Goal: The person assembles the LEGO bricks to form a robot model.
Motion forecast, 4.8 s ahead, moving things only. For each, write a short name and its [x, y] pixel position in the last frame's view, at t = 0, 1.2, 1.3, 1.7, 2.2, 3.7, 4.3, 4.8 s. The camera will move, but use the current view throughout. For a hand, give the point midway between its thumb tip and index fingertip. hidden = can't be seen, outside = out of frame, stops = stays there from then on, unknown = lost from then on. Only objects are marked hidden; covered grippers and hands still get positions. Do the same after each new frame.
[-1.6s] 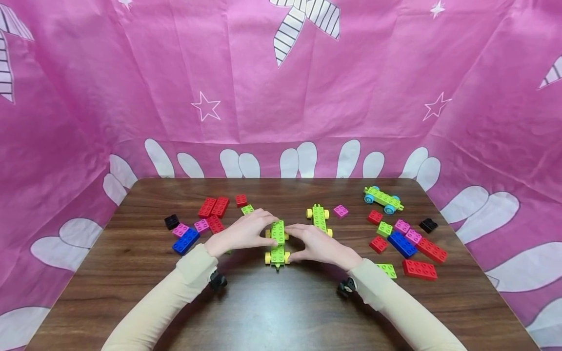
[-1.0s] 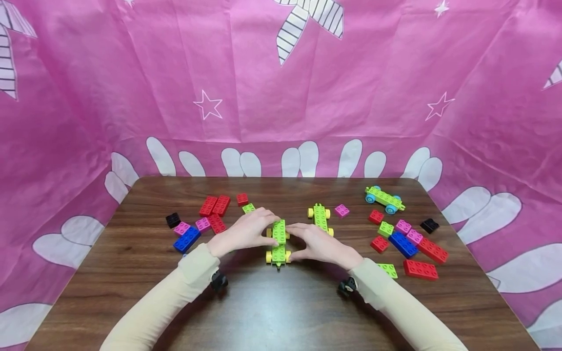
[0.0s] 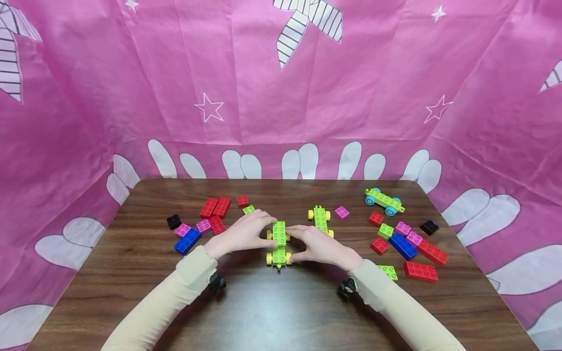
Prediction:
left hand: [282, 235] [283, 235] [284, 235] [284, 235] [284, 234] [247, 200] stops

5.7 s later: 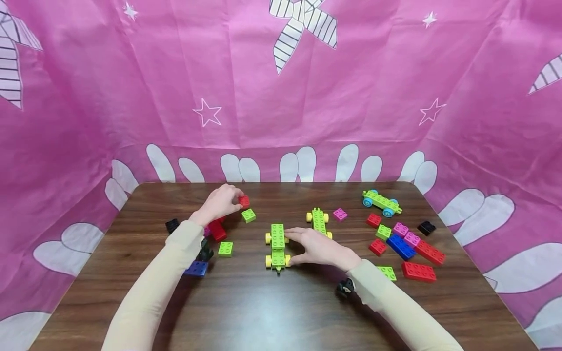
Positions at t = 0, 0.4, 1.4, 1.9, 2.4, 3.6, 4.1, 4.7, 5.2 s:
small red square brick: [244, 202] [250, 205] [266, 217] [272, 221] [275, 223] stops
left hand: [247, 202] [253, 207] [269, 220] [275, 224] [278, 226] stops

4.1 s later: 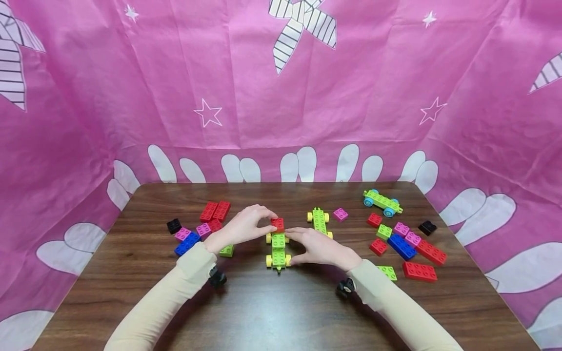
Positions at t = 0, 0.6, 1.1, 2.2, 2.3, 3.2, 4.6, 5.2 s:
right hand: [290, 251] [292, 245] [287, 238] stops

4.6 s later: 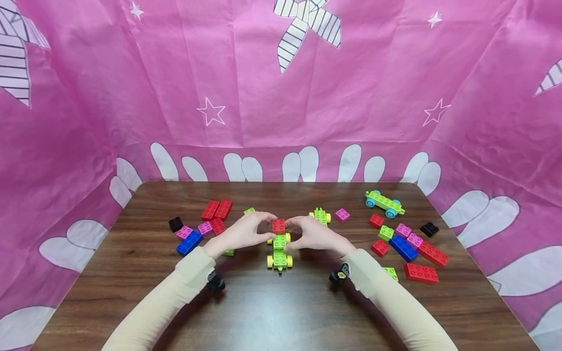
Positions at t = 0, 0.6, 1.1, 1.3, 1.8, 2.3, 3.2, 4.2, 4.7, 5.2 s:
right hand: [287, 242] [288, 241] [287, 232] stops

